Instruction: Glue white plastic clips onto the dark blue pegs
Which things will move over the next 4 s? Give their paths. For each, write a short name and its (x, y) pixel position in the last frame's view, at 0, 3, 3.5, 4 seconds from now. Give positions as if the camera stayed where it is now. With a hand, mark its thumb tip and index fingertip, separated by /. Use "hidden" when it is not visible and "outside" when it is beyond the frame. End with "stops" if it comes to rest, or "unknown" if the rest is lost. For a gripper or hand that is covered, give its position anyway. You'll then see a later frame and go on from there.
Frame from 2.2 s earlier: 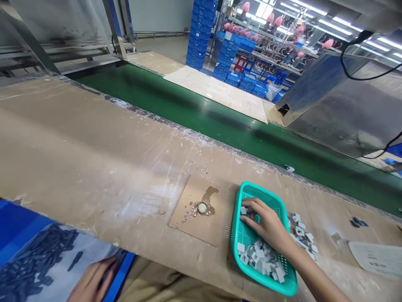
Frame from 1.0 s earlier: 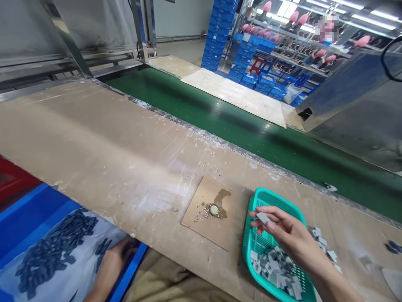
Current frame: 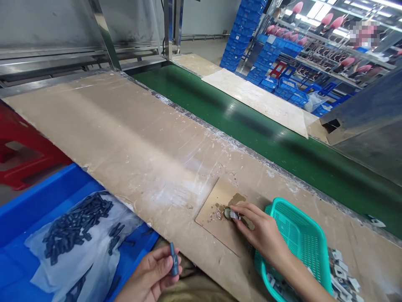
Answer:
white plastic clip: (234, 215) (341, 180) stops
white plastic clip: hidden (323, 255) (250, 213) (236, 215)
right hand: (238, 216)/(230, 210) (309, 254)/(292, 245) (246, 215)/(237, 207) (237, 216)/(228, 210)

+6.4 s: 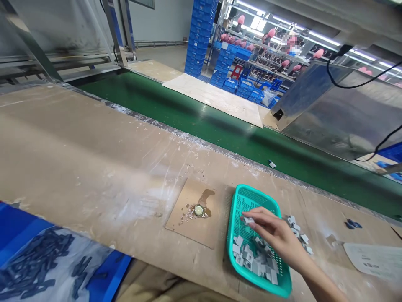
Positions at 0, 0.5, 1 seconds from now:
white plastic clip: (249, 221) (202, 210) (200, 211)
right hand: (250, 222)/(241, 219) (205, 211)/(199, 205) (201, 213)/(199, 210)

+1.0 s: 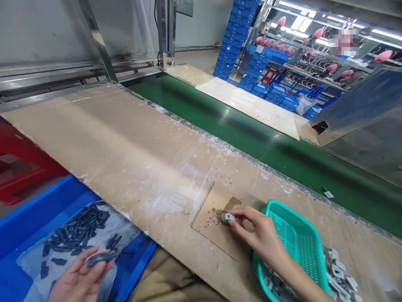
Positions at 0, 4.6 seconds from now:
white plastic clip: (230, 217) (357, 207)
dark blue peg: (102, 258) (350, 204)
left hand: (119, 253)/(111, 252) (202, 245)/(199, 236)
right hand: (231, 220)/(228, 215) (238, 231)/(238, 227)

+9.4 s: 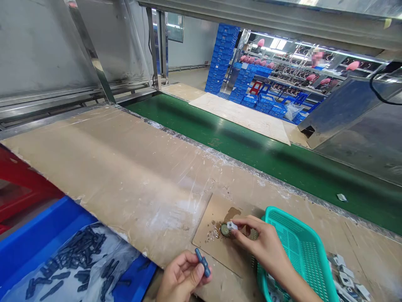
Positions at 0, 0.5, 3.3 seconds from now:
white plastic clip: (232, 226) (245, 249) (324, 203)
dark blue peg: (202, 262) (230, 249) (319, 200)
left hand: (206, 265)/(200, 265) (238, 251)/(225, 254) (157, 280)/(155, 269)
right hand: (233, 229)/(229, 225) (243, 253)/(242, 247) (232, 232)/(224, 225)

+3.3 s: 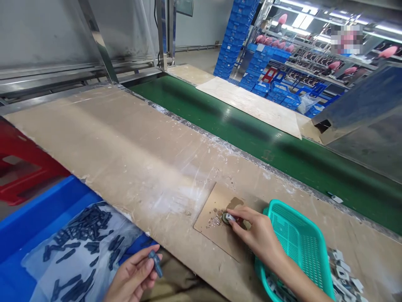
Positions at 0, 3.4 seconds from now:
white plastic clip: (231, 218) outside
dark blue peg: (156, 263) outside

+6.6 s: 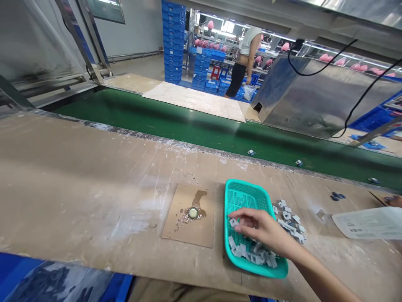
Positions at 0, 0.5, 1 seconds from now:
white plastic clip: (234, 222) (196, 216) (196, 216)
right hand: (234, 228)/(229, 221) (200, 218)/(194, 214) (201, 219)/(194, 213)

